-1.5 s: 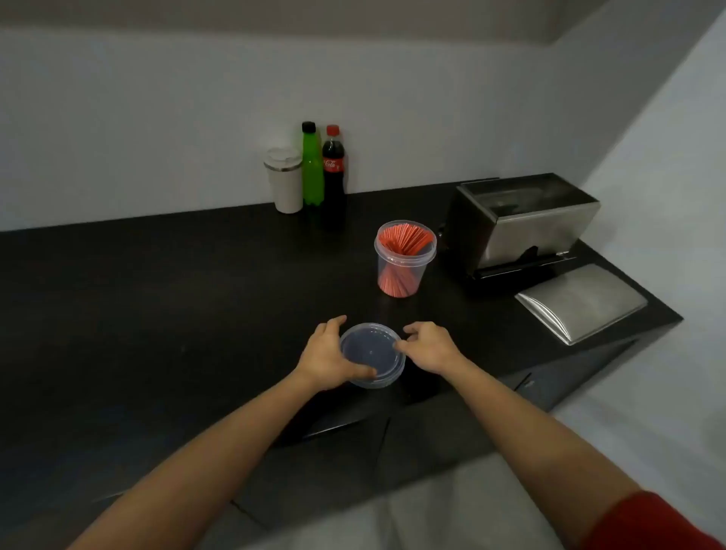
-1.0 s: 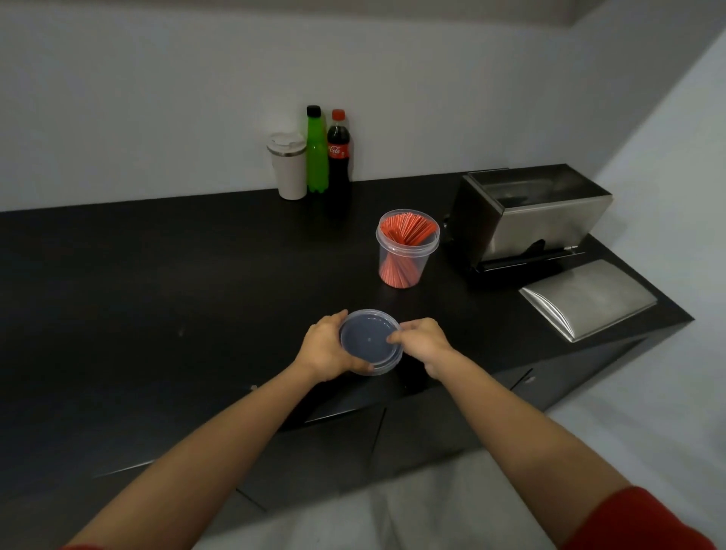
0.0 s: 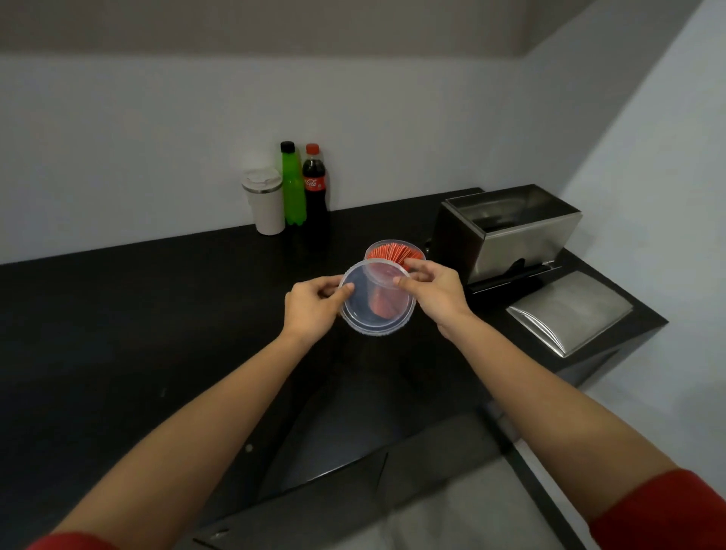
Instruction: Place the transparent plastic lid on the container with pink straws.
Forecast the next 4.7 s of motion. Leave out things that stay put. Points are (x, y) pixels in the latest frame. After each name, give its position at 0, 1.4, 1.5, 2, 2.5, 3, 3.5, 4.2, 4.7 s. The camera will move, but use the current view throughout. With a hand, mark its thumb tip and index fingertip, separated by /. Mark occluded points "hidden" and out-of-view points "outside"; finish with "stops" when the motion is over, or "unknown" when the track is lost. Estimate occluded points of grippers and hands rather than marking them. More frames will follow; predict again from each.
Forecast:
transparent round plastic lid: (377, 297) (392, 256) stops
left hand: (349, 285)/(346, 275) (370, 251)/(366, 249) (371, 252)/(367, 249) (371, 250)/(362, 242) (374, 256)/(370, 250) (378, 236)/(375, 253) (383, 242)/(367, 250) (398, 262)/(372, 244) (388, 253)/(361, 229)
right hand: (394, 279)/(404, 259) (411, 243)/(409, 235) (412, 245)/(410, 235) (411, 244)/(411, 234) (409, 242)/(406, 238) (402, 236)/(406, 256) (406, 235)/(409, 257) (410, 235)/(411, 253) (415, 232)/(418, 234)

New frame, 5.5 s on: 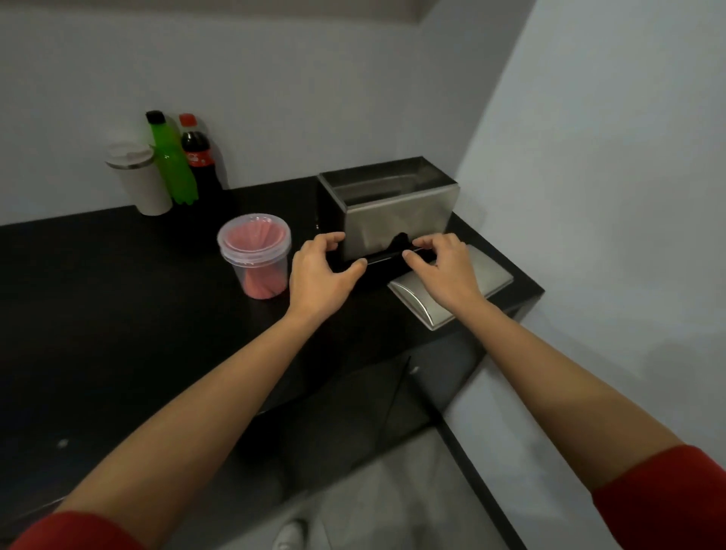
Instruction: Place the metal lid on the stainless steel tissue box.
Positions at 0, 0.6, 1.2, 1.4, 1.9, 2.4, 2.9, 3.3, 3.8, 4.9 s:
curved metal lid: (442, 290) (442, 290) (447, 286) (448, 286) (455, 286) (457, 287) (453, 283) (456, 278) (457, 273) (388, 172)
left hand: (362, 258)/(340, 230) (423, 283)/(400, 258) (424, 291)/(399, 266) (422, 293)/(392, 271) (422, 293)/(388, 272) (421, 293)/(389, 273) (420, 288)/(388, 272) (420, 278)/(392, 272) (419, 272)/(380, 269) (337, 154)/(334, 161)
right hand: (405, 252)/(412, 243) (463, 265)/(474, 254) (480, 270)/(491, 269) (483, 265)/(494, 262) (486, 253)/(495, 267) (492, 255)/(498, 267) (482, 253)/(485, 266) (491, 251)/(484, 259) (496, 242)/(494, 249) (427, 151)/(431, 151)

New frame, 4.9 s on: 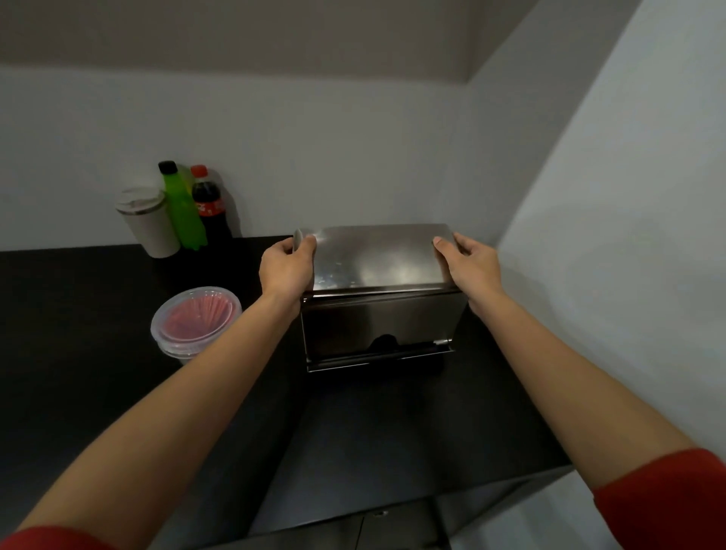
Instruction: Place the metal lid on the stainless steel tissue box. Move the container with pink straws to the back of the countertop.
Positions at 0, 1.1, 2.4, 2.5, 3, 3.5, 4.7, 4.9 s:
transparent round plastic lid: (196, 315) (196, 315) (196, 315) (196, 315) (196, 315) (196, 315) (216, 271) (220, 257)
clear container with pink straws: (197, 336) (197, 336) (197, 336) (197, 336) (197, 336) (197, 336) (221, 298) (225, 283)
curved metal lid: (377, 259) (375, 268) (373, 271) (373, 270) (382, 272) stops
left hand: (309, 234)/(310, 240) (314, 244)/(302, 245) (313, 250)/(289, 236) (314, 250)/(291, 232) (272, 272)/(246, 244) (212, 322)/(167, 267) (218, 309)/(200, 272) (228, 291)/(209, 262)
right hand: (434, 238)/(446, 235) (426, 246)/(441, 246) (423, 246)/(443, 254) (422, 247)/(448, 248) (348, 262)/(371, 240) (209, 281)/(232, 248) (218, 282)/(250, 259) (217, 272)/(240, 246)

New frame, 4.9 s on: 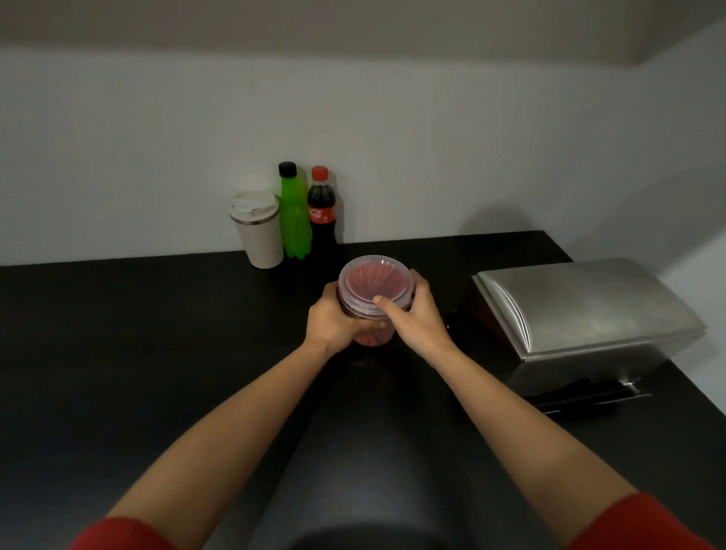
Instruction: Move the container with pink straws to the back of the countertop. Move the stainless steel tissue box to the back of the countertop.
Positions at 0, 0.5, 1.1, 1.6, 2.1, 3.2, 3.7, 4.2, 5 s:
transparent round plastic lid: (375, 281) (376, 239) (374, 214) (378, 212) stops
clear container with pink straws: (374, 310) (373, 262) (373, 236) (376, 233) stops
curved metal lid: (586, 306) (586, 306) (586, 306) (586, 306) (586, 306) (586, 306) (586, 306) (586, 306) (558, 293)
left hand: (384, 321)/(348, 283) (382, 273)/(352, 247) (379, 245)/(354, 226) (381, 243)/(356, 224) (382, 243)/(357, 225) (408, 233)/(375, 203) (515, 320)/(473, 269) (571, 413)/(490, 340) (539, 417)/(486, 350)
right hand: (373, 299)/(394, 268) (372, 250)/(392, 232) (372, 223)/(393, 209) (378, 220)/(395, 210) (379, 220)/(394, 211) (414, 203)/(438, 183) (537, 268)/(551, 241) (671, 343)/(718, 307) (616, 401)/(645, 347)

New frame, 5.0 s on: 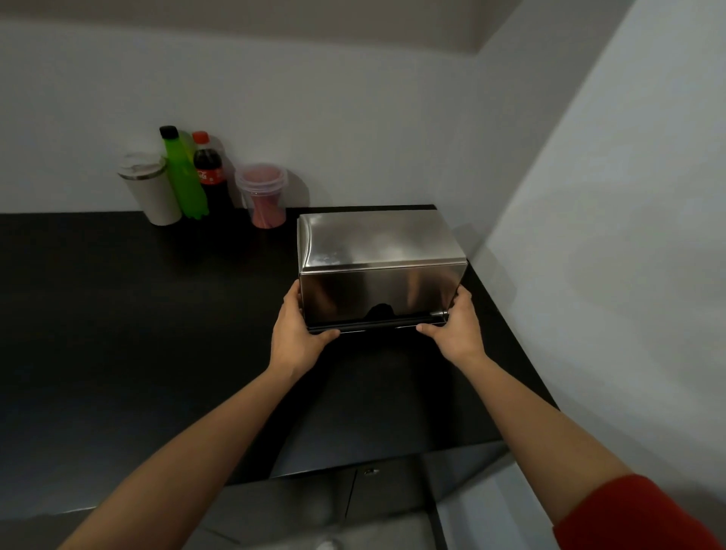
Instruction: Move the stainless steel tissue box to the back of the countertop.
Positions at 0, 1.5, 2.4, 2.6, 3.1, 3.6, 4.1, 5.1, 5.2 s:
curved metal lid: (379, 238) (359, 188) (354, 169) (354, 169) (354, 169) (354, 170) (351, 169) stops
stainless steel tissue box: (379, 287) (361, 231) (355, 209) (354, 208) (354, 208) (355, 208) (352, 207) stops
left hand: (338, 332)/(301, 278) (323, 257)/(295, 220) (321, 230)/(299, 199) (321, 229)/(299, 198) (321, 230)/(299, 200) (321, 235)/(298, 204) (318, 233)/(296, 202) stops
right hand: (416, 326)/(448, 284) (389, 257)/(414, 226) (380, 233)/(404, 203) (380, 233)/(404, 202) (379, 231)/(402, 203) (379, 233)/(400, 212) (378, 233)/(400, 212) (375, 231)/(402, 213) (374, 228)/(407, 214)

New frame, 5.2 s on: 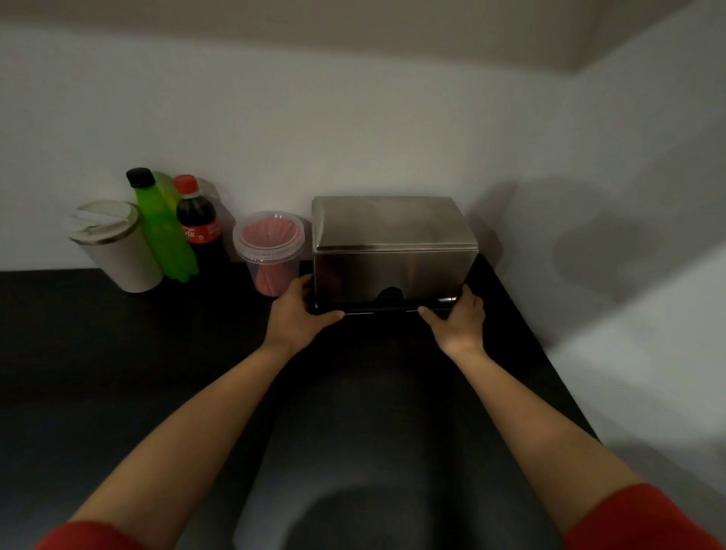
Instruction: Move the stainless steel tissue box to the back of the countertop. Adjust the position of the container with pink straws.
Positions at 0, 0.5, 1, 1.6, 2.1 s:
left hand: (340, 315)/(312, 275) (291, 295)/(258, 275) (252, 251)/(224, 239) (249, 241)/(238, 230) (254, 241)/(237, 228)
right hand: (421, 308)/(463, 285) (348, 315)/(360, 294) (251, 299)/(276, 265) (238, 271)/(276, 236) (244, 272)/(281, 235)

